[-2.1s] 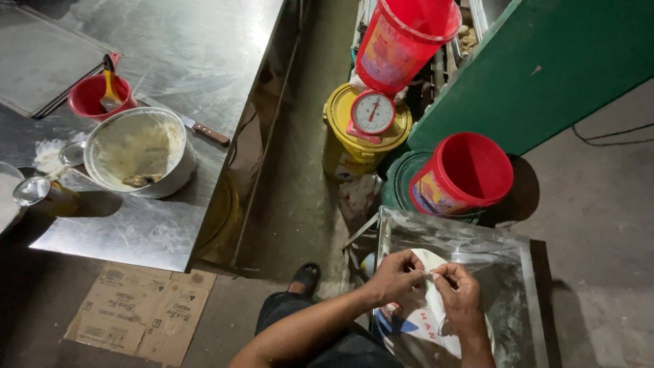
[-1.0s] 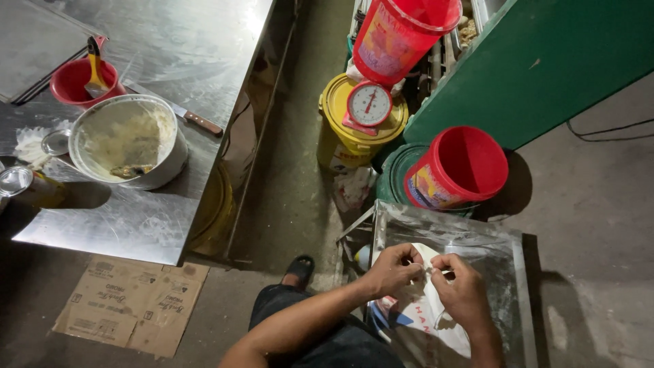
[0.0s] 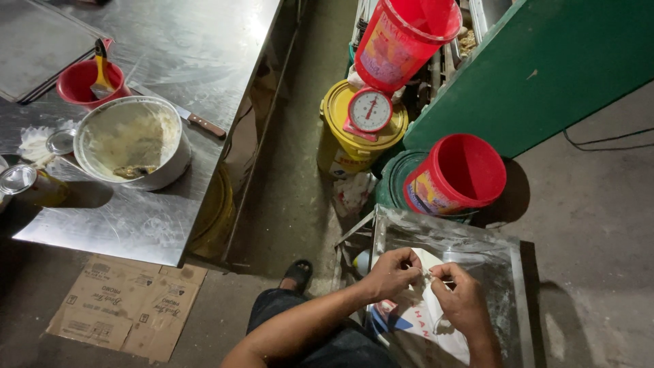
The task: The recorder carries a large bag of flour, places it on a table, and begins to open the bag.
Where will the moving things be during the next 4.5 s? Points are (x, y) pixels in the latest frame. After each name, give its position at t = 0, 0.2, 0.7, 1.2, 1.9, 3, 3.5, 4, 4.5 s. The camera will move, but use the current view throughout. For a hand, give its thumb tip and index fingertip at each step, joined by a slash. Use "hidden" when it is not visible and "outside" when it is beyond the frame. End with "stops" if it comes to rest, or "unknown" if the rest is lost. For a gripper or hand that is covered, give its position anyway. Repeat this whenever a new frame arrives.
white printed flour sack: (422, 317) (423, 317) (429, 320) (426, 316) (420, 318) (434, 325) stops
right hand: (434, 280)/(435, 273) (435, 280)/(435, 274) (469, 266)/(458, 267) (438, 256)/(445, 240) (430, 276)/(428, 275) (432, 273)/(432, 269) (436, 271)/(433, 267) (434, 272)/(434, 271) (437, 273)/(435, 274)

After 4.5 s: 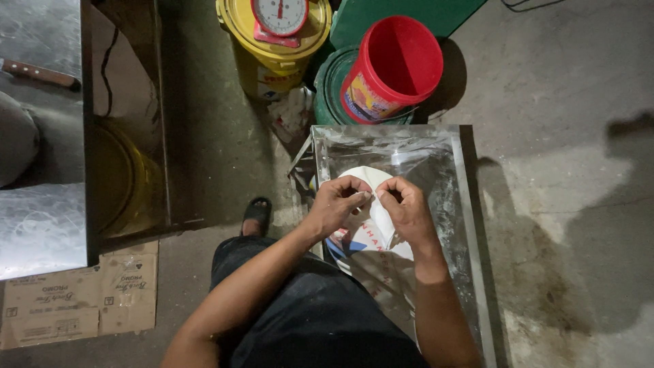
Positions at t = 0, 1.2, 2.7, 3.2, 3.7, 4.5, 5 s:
white printed flour sack: (381, 242) (371, 241) (376, 243) (372, 238) (373, 229) (378, 243) (377, 241)

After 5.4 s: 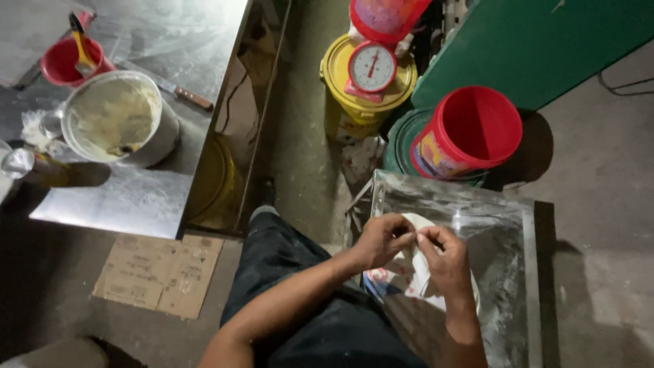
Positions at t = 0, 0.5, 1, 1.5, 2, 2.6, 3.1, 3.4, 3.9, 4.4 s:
white printed flour sack: (417, 288) (421, 288) (421, 296) (421, 288) (419, 277) (417, 273) (419, 270) (417, 269) stops
left hand: (414, 236)/(412, 232) (418, 240)/(416, 236) (423, 246)/(422, 241) (424, 241)/(423, 237) (428, 232)/(424, 228) (415, 225)/(414, 224) (413, 221)/(414, 219) (412, 220)/(412, 220) (415, 225)/(413, 223) (414, 227)/(411, 227)
right hand: (420, 237)/(419, 234) (425, 240)/(424, 237) (432, 249)/(431, 244) (432, 240)/(430, 240) (434, 232)/(431, 230) (425, 222)/(424, 224) (427, 218)/(422, 216) (435, 215)/(433, 213) (420, 218)/(423, 216) (424, 223)/(427, 221)

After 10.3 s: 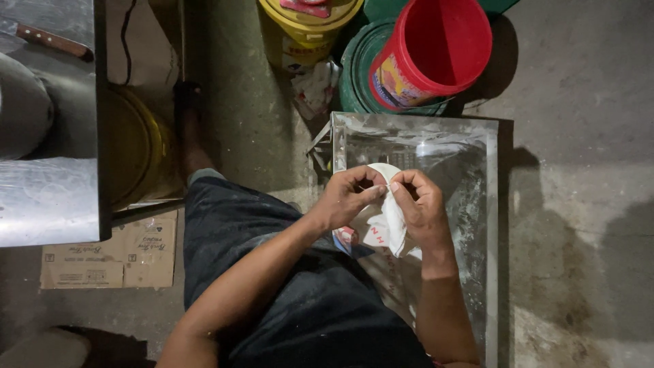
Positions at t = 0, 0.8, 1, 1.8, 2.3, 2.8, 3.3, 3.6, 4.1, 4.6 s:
right hand: (394, 186)/(392, 185) (392, 186)/(398, 177) (391, 186)/(397, 176) (393, 183)/(398, 175) (393, 181)/(398, 173) (394, 185)/(392, 179) (394, 184)/(396, 177) (402, 186)/(405, 180) (397, 188)/(397, 180) (397, 184)/(396, 183)

